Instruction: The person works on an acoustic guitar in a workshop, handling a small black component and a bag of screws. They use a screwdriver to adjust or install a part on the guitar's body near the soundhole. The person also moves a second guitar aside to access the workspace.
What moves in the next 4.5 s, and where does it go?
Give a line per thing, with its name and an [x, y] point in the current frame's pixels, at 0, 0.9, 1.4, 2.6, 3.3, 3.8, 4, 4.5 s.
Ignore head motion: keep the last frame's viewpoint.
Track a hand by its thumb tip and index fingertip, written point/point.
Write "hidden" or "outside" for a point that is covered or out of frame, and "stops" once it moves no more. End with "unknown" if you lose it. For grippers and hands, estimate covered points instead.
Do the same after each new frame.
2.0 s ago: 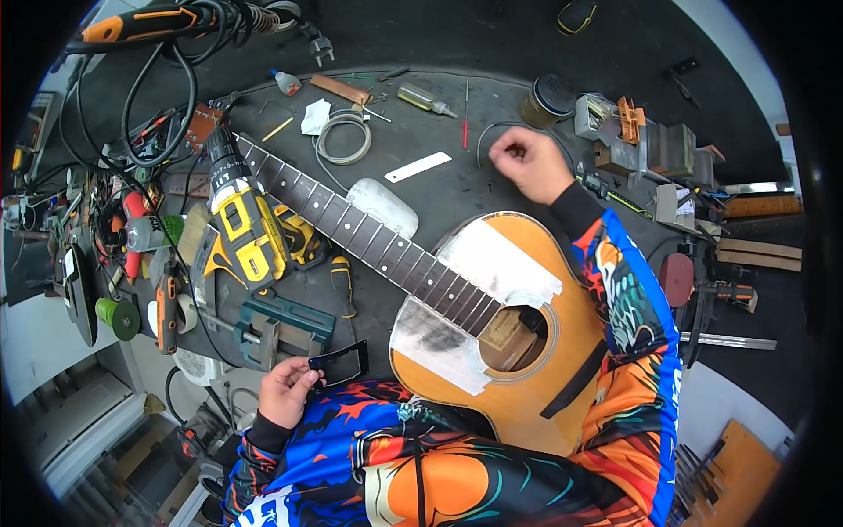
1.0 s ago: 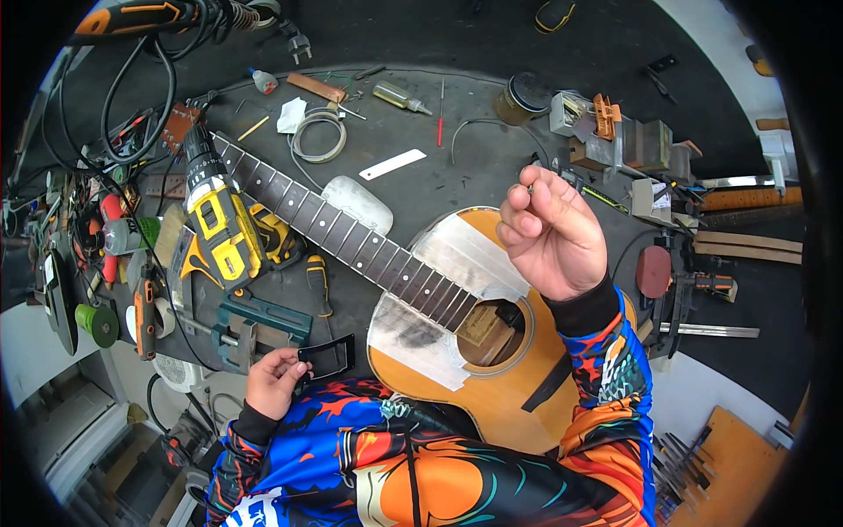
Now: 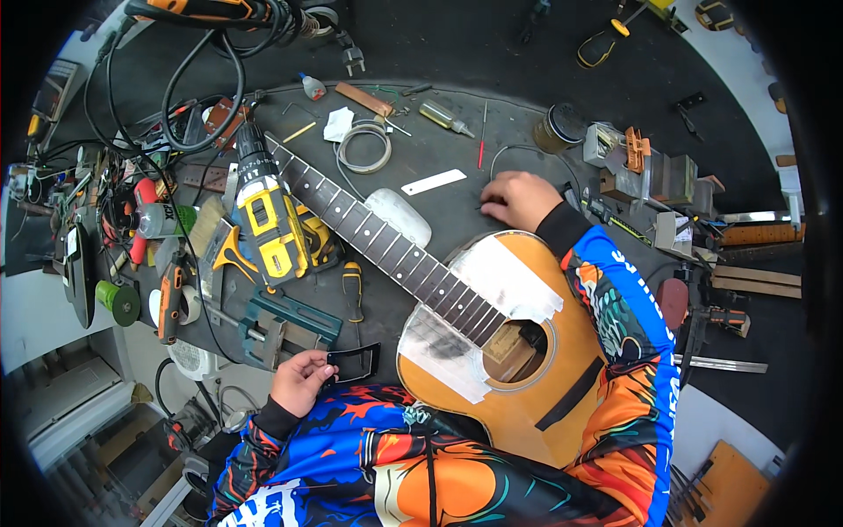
left hand: [329, 369]/[328, 357] [328, 366]/[328, 355] [335, 365]/[335, 354] [291, 378]/[292, 353] [262, 407]/[273, 409] [245, 417]/[244, 410] [239, 406]/[238, 398] [211, 367]/[214, 356]
right hand: [493, 205]/[493, 197] [515, 201]/[511, 176] [521, 208]/[518, 187] [612, 291]/[619, 289] [397, 440]/[406, 436] [391, 451]/[394, 454] [385, 461]/[394, 457] [242, 358]/[244, 355]

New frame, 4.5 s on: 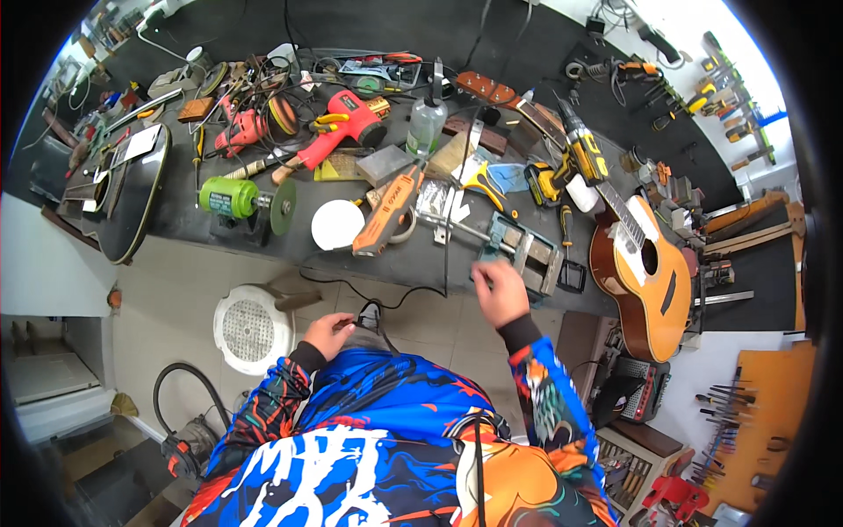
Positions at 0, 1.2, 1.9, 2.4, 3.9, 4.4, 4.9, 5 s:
clear plastic bag of screws: [436, 202] hidden [469, 181] [458, 208] [360, 235] [370, 223] [405, 221] [411, 222]
left hand: [350, 328]/[349, 317] [346, 344]/[342, 339] [429, 172]/[430, 161] [443, 203]/[459, 207] [367, 229]/[382, 243] [376, 209]/[416, 193] [414, 206]/[447, 193] [416, 208]/[450, 199]
right hand: [478, 275]/[477, 273] [429, 209]/[427, 209] [500, 169]/[494, 173] [475, 193]/[479, 203] [423, 205]/[425, 207] [448, 237]/[447, 227] [435, 255]/[438, 240] [439, 257]/[442, 243]

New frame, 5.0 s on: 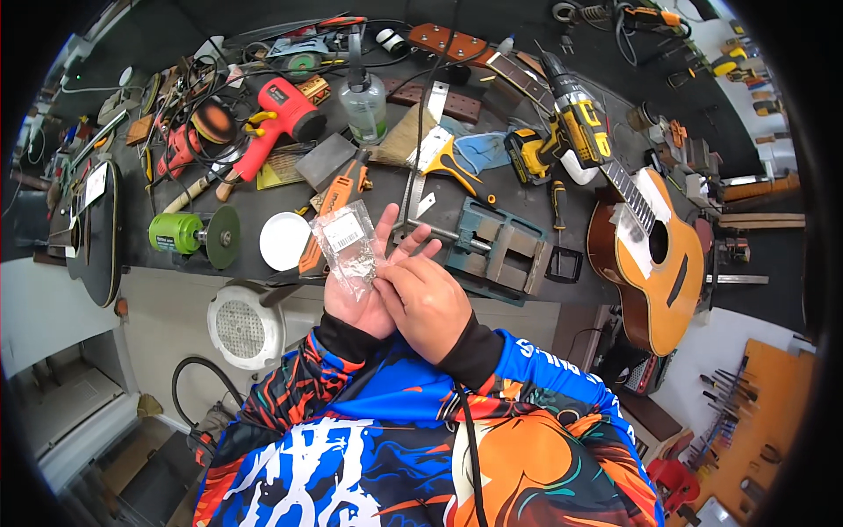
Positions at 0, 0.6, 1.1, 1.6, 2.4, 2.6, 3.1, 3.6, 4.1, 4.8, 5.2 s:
clear plastic bag of screws: [348, 248] [403, 242] [456, 241] [471, 240] [504, 176] [500, 173] [503, 181] [509, 180] [508, 181] [529, 185] [525, 184]
left hand: [350, 231]/[396, 208] [404, 217]/[462, 205] [468, 273]/[475, 264] [480, 264]/[492, 265] [512, 196]/[510, 197] [511, 193]/[506, 191] [515, 203]/[507, 192] [515, 202]/[510, 195] [513, 201]/[507, 192] [537, 208]/[535, 193] [538, 207]/[534, 191]
right hand: [383, 288]/[384, 272] [445, 279]/[449, 264] [498, 278]/[498, 272] [508, 288]/[512, 274] [541, 229]/[546, 218] [531, 215]/[532, 206] [555, 226]/[559, 218] [556, 253]/[557, 247] [556, 256]/[555, 252] [545, 217]/[540, 211] [550, 218]/[550, 210]

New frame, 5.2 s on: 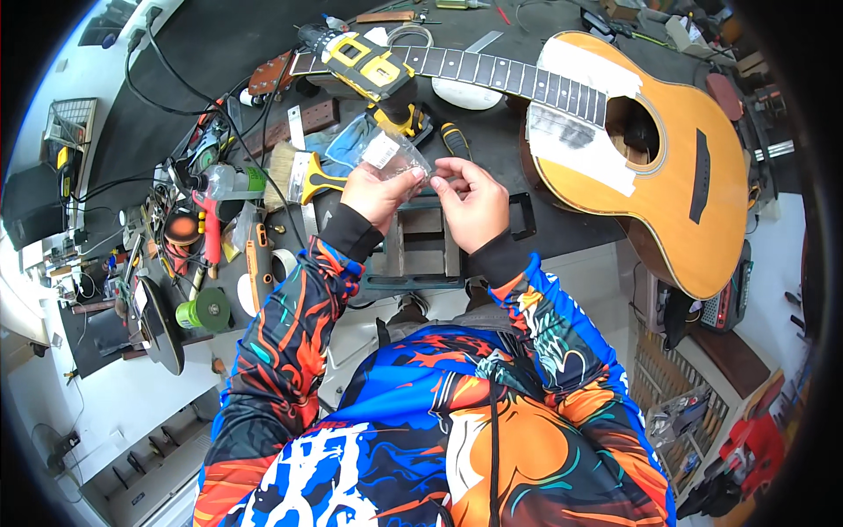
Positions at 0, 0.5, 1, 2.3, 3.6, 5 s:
clear plastic bag of screws: [393, 158] [392, 159] [392, 161] [393, 166] [339, 177] [364, 177]
left hand: [420, 173]/[414, 156] [418, 171]/[412, 156] [417, 173]/[411, 158] [421, 175]/[415, 160] [374, 192]/[375, 170] [364, 173]/[384, 168]
right hand: [438, 178]/[439, 168] [428, 177]/[429, 168] [428, 178]/[427, 172] [434, 181]/[437, 174] [389, 194]/[384, 180] [460, 171]/[468, 168]

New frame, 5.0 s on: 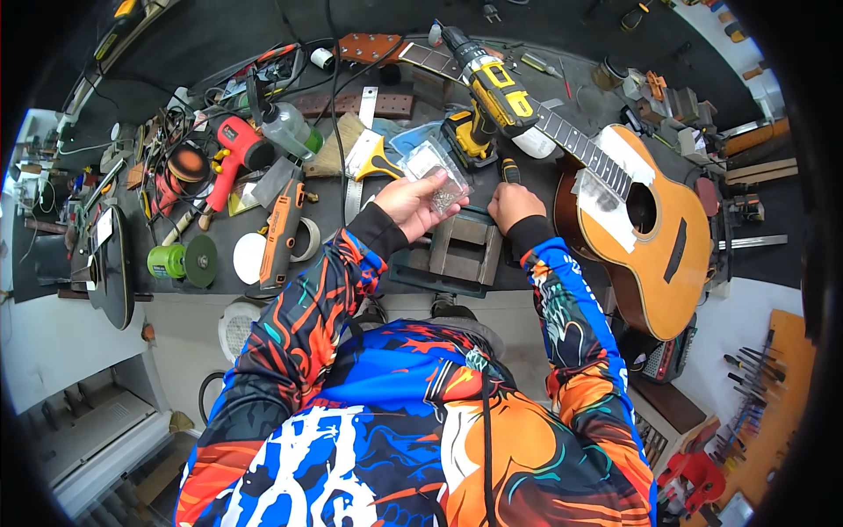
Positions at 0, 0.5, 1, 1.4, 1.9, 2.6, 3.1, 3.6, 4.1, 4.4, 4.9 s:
clear plastic bag of screws: [436, 177] [431, 176] [427, 170] [424, 156] [404, 156] [365, 169] [356, 226] [354, 218] [340, 231] [334, 241] [333, 246]
yellow-handled paintbrush: [366, 155] [366, 155] [366, 155] [366, 155] [366, 155] [366, 155] [361, 149] [363, 128] [378, 131] [387, 129] [358, 128]
left hand: [441, 173]/[454, 175] [431, 170]/[444, 175] [431, 167]/[451, 167] [424, 171]/[437, 156] [388, 163]/[395, 147] [366, 180]/[370, 172] [360, 230]/[361, 222] [357, 224]/[358, 215] [344, 235]/[346, 227] [335, 245]/[340, 240] [319, 254]/[321, 242]
right hand: [495, 200]/[501, 200] [488, 187]/[490, 186] [462, 176]/[463, 179] [455, 149]/[468, 149] [430, 142]/[438, 142] [408, 132]/[411, 117] [421, 177]/[427, 163] [428, 113]/[426, 112] [431, 110]/[435, 114] [430, 106]/[435, 112] [346, 209]/[342, 201]

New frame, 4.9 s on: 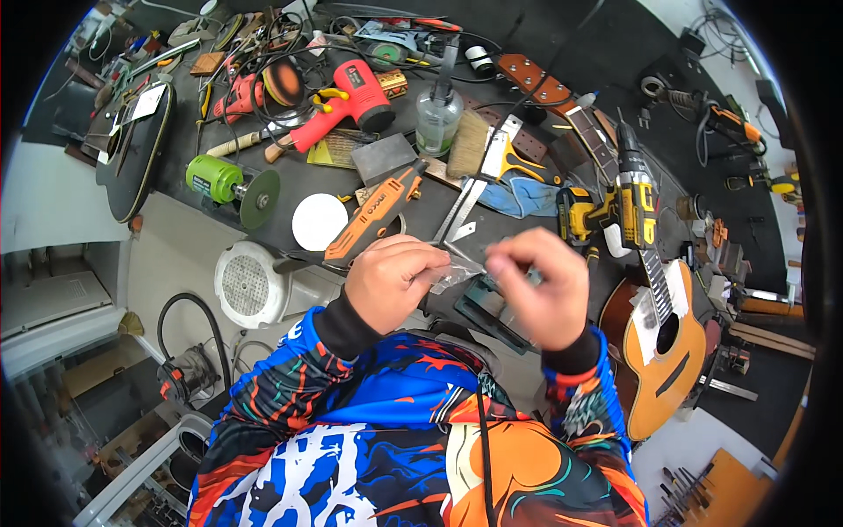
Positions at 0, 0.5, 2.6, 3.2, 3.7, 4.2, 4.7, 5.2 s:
clear plastic bag of screws: [452, 270] [473, 294] [495, 304] [524, 331] [532, 294] [517, 190] [524, 182] [531, 184]
left hand: [432, 269]/[441, 259] [474, 295]/[481, 286] [495, 319]/[503, 314] [522, 356]/[547, 335] [542, 322]/[563, 285] [457, 286]/[463, 264] [412, 314]/[414, 295] [405, 358]/[413, 348]
right hand: [501, 252]/[501, 242] [500, 319]/[500, 303] [519, 337]/[534, 319] [545, 359]/[550, 352] [576, 331]/[583, 326] [551, 225]/[552, 216] [528, 232]/[534, 212] [459, 451]/[468, 450]

